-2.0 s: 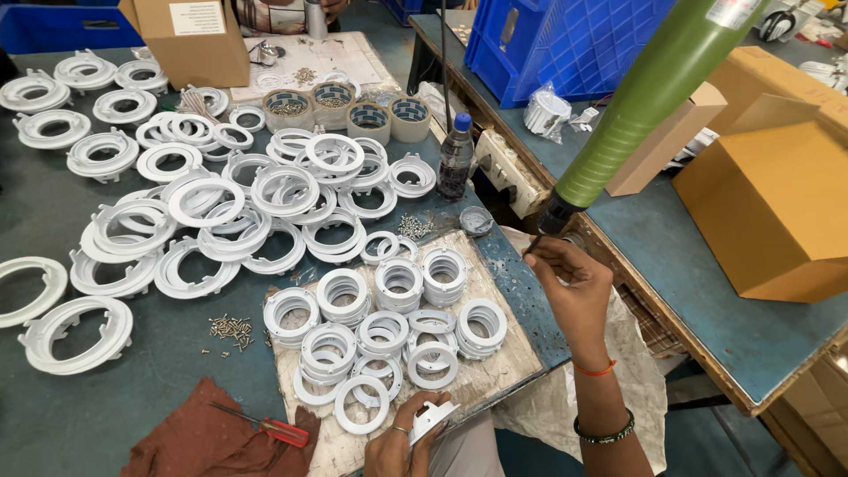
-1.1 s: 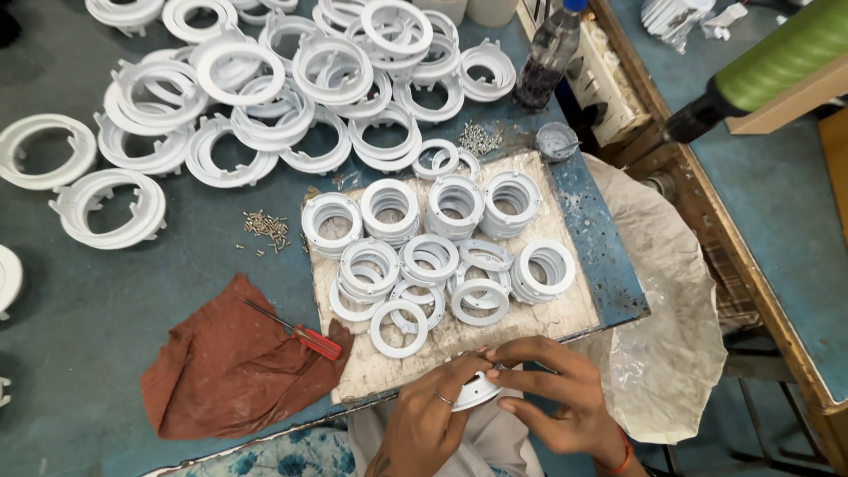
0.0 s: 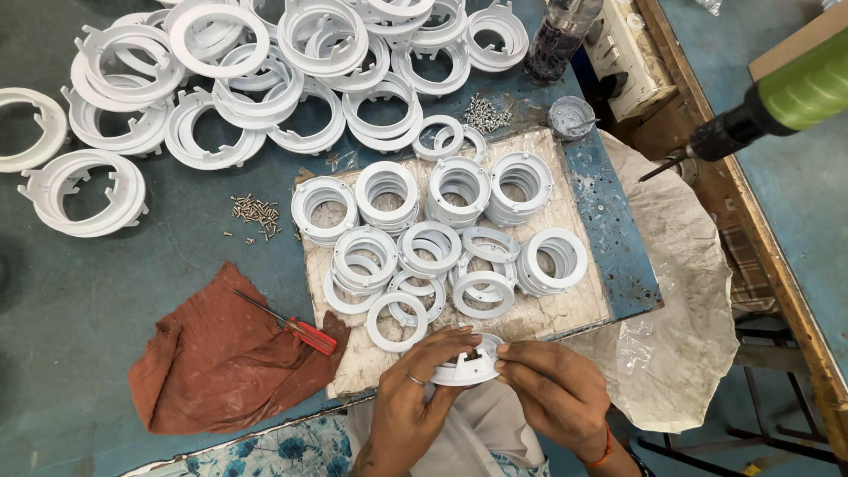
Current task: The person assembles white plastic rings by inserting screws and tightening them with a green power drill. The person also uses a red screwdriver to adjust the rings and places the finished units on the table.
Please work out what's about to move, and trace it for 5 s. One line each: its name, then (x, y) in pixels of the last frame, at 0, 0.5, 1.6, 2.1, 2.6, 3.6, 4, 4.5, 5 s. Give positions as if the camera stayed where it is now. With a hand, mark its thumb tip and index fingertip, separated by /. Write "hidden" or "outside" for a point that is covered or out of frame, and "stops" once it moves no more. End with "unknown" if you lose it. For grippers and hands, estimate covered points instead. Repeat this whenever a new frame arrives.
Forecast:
white plastic ring assembly: (468, 363) (468, 363) (483, 354) (483, 355) (483, 357) (477, 350) stops
green power drill: (799, 93) (799, 93) outside outside outside (799, 419) (793, 410) (782, 412) (741, 454)
left hand: (465, 376)/(467, 343) (473, 375)/(471, 353) (474, 367)/(476, 345) (475, 368)/(474, 347) (476, 367)/(473, 347) (473, 361)/(472, 338) (471, 361)/(472, 336) (468, 363)/(471, 333) (466, 365)/(467, 326)
right hand: (498, 369)/(505, 363) (500, 368)/(509, 360) outside outside outside/(845, 315) outside/(754, 329) outside/(733, 322) outside/(705, 330) outside/(713, 355)

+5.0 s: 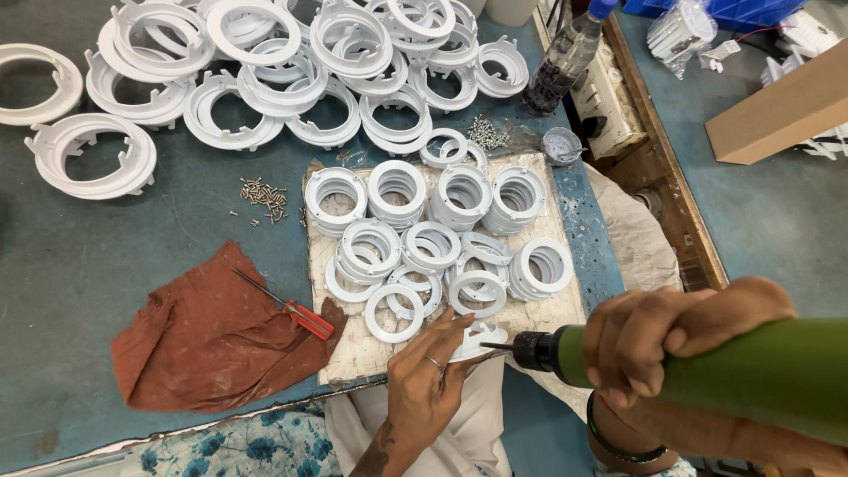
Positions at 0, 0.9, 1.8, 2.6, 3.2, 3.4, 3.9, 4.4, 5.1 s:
white plastic ring assembly: (474, 343) (445, 337) (441, 370) (444, 356) (468, 360) (466, 351) (470, 350) (478, 362) (247, 377)
green power drill: (722, 368) (818, 285) outside outside outside outside hidden hidden (676, 403)
left hand: (461, 359)/(466, 319) (443, 333)/(444, 310) (405, 345)/(424, 315) (447, 358)/(447, 324) (471, 362)/(476, 332) (471, 356)/(474, 326) (477, 351)/(477, 331) (491, 360)/(488, 336) (252, 364)/(252, 341)
right hand: (818, 431)/(687, 341) outside/(795, 252) (467, 348)/(462, 312) (479, 350)/(473, 322) (787, 267)/(750, 254) outside/(847, 104) outside outside/(818, 280) (762, 295)/(724, 303)

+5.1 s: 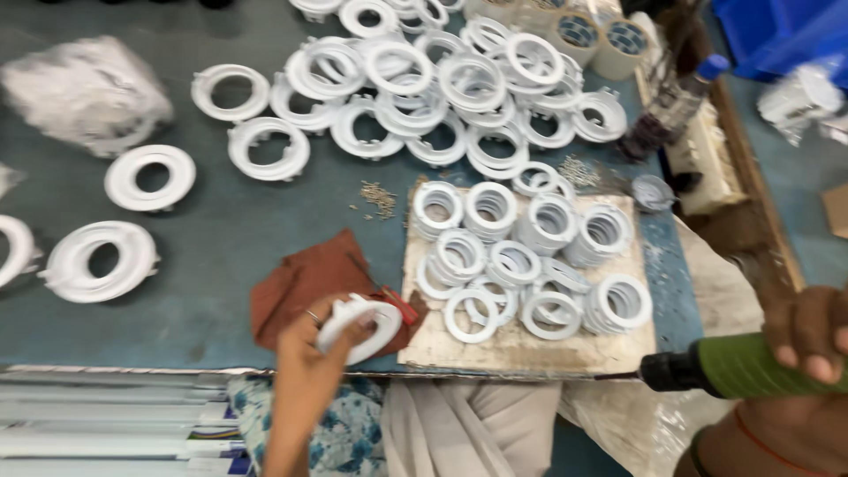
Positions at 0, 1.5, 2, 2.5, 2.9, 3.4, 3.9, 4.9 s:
white plastic ring assembly: (359, 330) (333, 306) (333, 306) (316, 299) (340, 310) (340, 310) (549, 349) (553, 344)
green power drill: (768, 364) hidden hidden (739, 319) (737, 318) (755, 325) hidden outside
left hand: (363, 321)/(365, 304) (607, 346)/(640, 382) (574, 352)/(575, 294) (305, 282)/(288, 275) (333, 278)/(316, 277) (330, 283)/(336, 269) (519, 366)/(539, 322) (560, 358)/(562, 337)
right hand: outside/(836, 353) outside/(837, 228) outside (778, 280)/(768, 290) (765, 285)/(756, 286) (772, 286)/(760, 293) outside outside

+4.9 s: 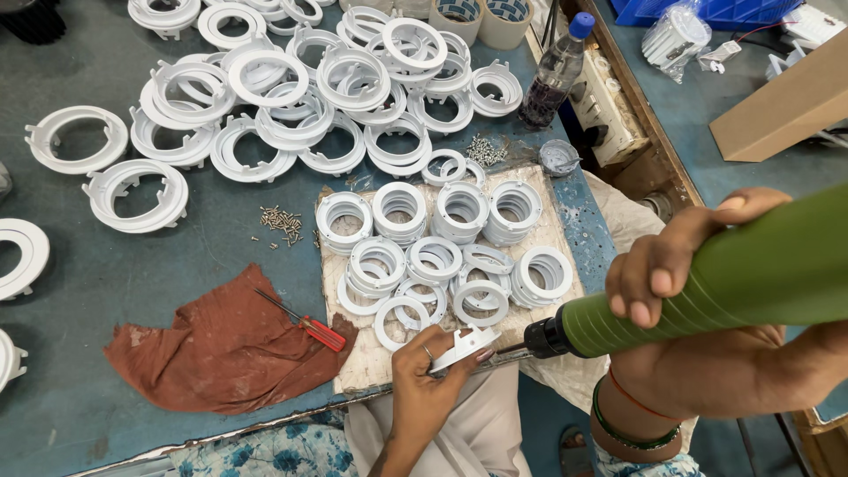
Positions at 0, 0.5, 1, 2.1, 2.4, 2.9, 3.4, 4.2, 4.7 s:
green power drill: (729, 282) (707, 294) (695, 304) (682, 318) (695, 315) (690, 314) (692, 349) (658, 322) (667, 327)
left hand: (477, 358)/(475, 336) (485, 360)/(492, 332) (484, 356)/(488, 330) (485, 352)/(489, 326) (472, 351)/(488, 325) (473, 348)/(479, 325) (476, 349)/(480, 326) (483, 352)/(483, 334) (474, 355)/(475, 335)
right hand: outside/(719, 250) outside/(710, 258) outside/(708, 268) outside/(708, 271) outside/(703, 275) outside/(705, 284) (825, 429)/(713, 306) (842, 391)/(698, 283) outside/(696, 278)

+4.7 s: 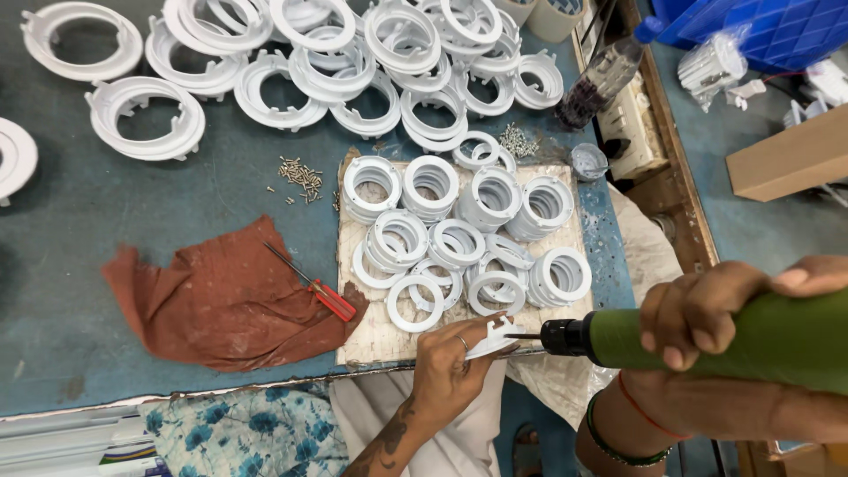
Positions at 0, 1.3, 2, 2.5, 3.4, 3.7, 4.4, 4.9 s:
white plastic ring assembly: (492, 339) (468, 342) (387, 328) (314, 345) (316, 349) (311, 365) (306, 366) (282, 350)
green power drill: (735, 341) (769, 296) (751, 286) (729, 285) (675, 280) (675, 280) (675, 280) hidden
left hand: (496, 344)/(503, 324) (475, 350)/(485, 328) (343, 316)/(374, 294) (246, 338)/(302, 300) (303, 361)/(267, 312) (279, 350)/(287, 330) (275, 364)/(289, 338) (256, 362)/(254, 337)
right hand: outside/(756, 300) outside/(839, 247) (831, 308)/(791, 240) unknown

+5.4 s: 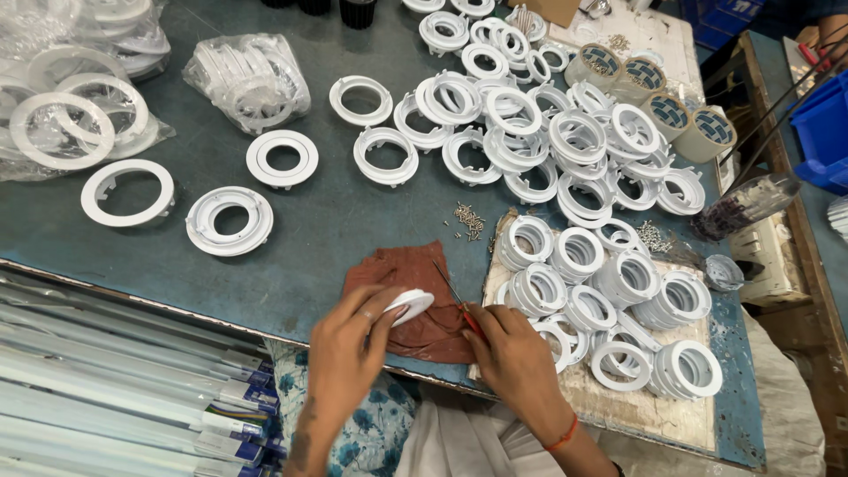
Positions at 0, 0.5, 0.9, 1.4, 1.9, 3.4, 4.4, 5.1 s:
white plastic ring assembly: (405, 307) (424, 293) (438, 281) (456, 318) (431, 312) (426, 311) (417, 310) (413, 316)
red screwdriver: (465, 313) (504, 315) (540, 332) (526, 363) (529, 398) (479, 360) (466, 360) (470, 374)
left hand: (390, 311)/(398, 288) (454, 301)/(460, 274) (428, 305)/(447, 285) (466, 375)/(461, 300) (453, 350)/(431, 281) (435, 347)/(438, 330) (424, 342)/(433, 326) (416, 349)/(429, 334)
right hand: (467, 334)/(471, 307) (518, 337)/(514, 304) (554, 355)/(550, 325) (543, 390)/(533, 359) (518, 405)/(524, 385) (490, 389)/(485, 360) (482, 386)/(477, 368) (479, 386)/(470, 376)

